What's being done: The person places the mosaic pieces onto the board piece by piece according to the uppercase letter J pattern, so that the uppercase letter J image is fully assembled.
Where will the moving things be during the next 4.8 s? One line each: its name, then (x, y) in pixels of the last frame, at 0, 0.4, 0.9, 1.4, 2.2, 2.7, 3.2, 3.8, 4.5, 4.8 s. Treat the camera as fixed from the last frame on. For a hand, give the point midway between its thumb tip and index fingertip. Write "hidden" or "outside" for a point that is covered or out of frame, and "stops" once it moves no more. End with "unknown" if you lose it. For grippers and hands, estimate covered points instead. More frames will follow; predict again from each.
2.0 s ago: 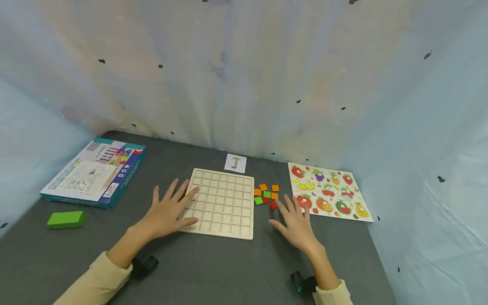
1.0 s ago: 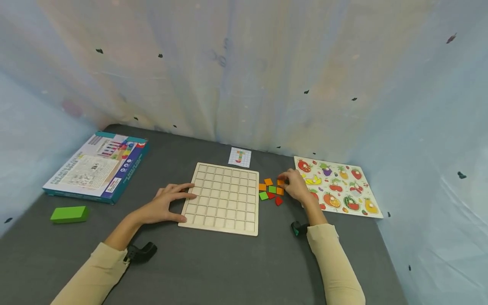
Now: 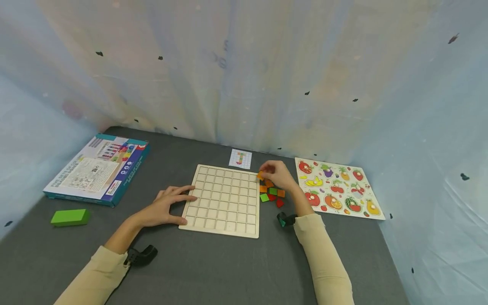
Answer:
orange square tile: (261, 176) (225, 178) (219, 178) stops
right hand: (257, 173) (221, 175) (215, 175) (213, 177) (220, 174) (274, 181) (276, 190) stops

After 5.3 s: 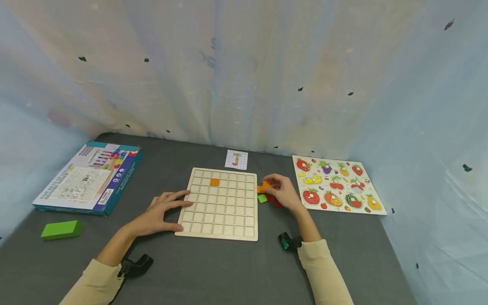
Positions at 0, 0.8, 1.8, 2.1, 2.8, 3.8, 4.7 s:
orange square tile: (266, 186) (233, 182) stops
right hand: (261, 184) (227, 181) (227, 182) (227, 182) (234, 179) (268, 191) (268, 191)

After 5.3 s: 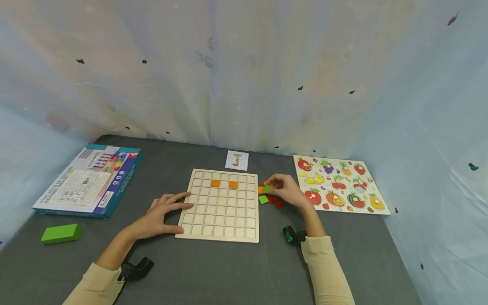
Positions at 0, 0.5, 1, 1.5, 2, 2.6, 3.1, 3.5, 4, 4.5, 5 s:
green square tile: (268, 189) (229, 183) (224, 184) stops
right hand: (263, 188) (225, 184) (219, 183) (219, 183) (220, 183) (219, 184) (222, 179) (261, 180) (266, 183) stops

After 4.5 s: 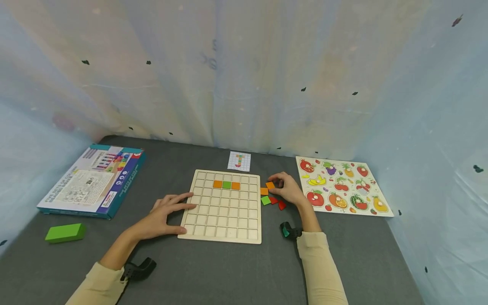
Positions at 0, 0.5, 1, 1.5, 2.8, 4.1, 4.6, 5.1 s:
orange square tile: (270, 186) (272, 186) (273, 186) (266, 183) (225, 192) stops
right hand: (266, 186) (267, 187) (267, 187) (259, 181) (220, 192) (220, 193) (227, 186) (259, 194)

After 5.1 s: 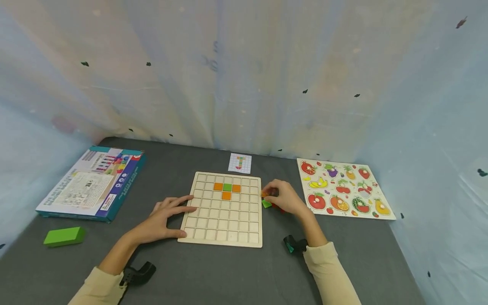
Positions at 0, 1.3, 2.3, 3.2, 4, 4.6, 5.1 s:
green square tile: (267, 203) (268, 204) (227, 201) (224, 204) stops
right hand: (260, 197) (263, 205) (222, 200) (219, 203) stops

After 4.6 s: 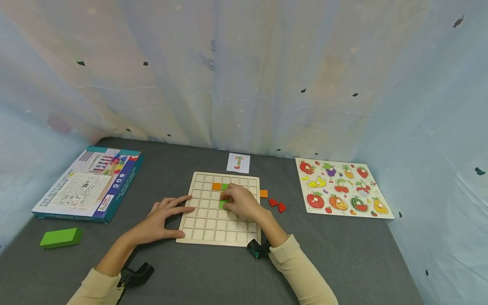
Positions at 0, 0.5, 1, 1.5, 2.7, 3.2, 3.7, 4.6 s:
orange square tile: (264, 193) (264, 193) (264, 193) (264, 194) (264, 195) (234, 200) (222, 213) (222, 214)
right hand: (217, 204) (217, 203) (261, 189) (259, 193) (258, 194) (228, 201) (216, 213) (215, 214)

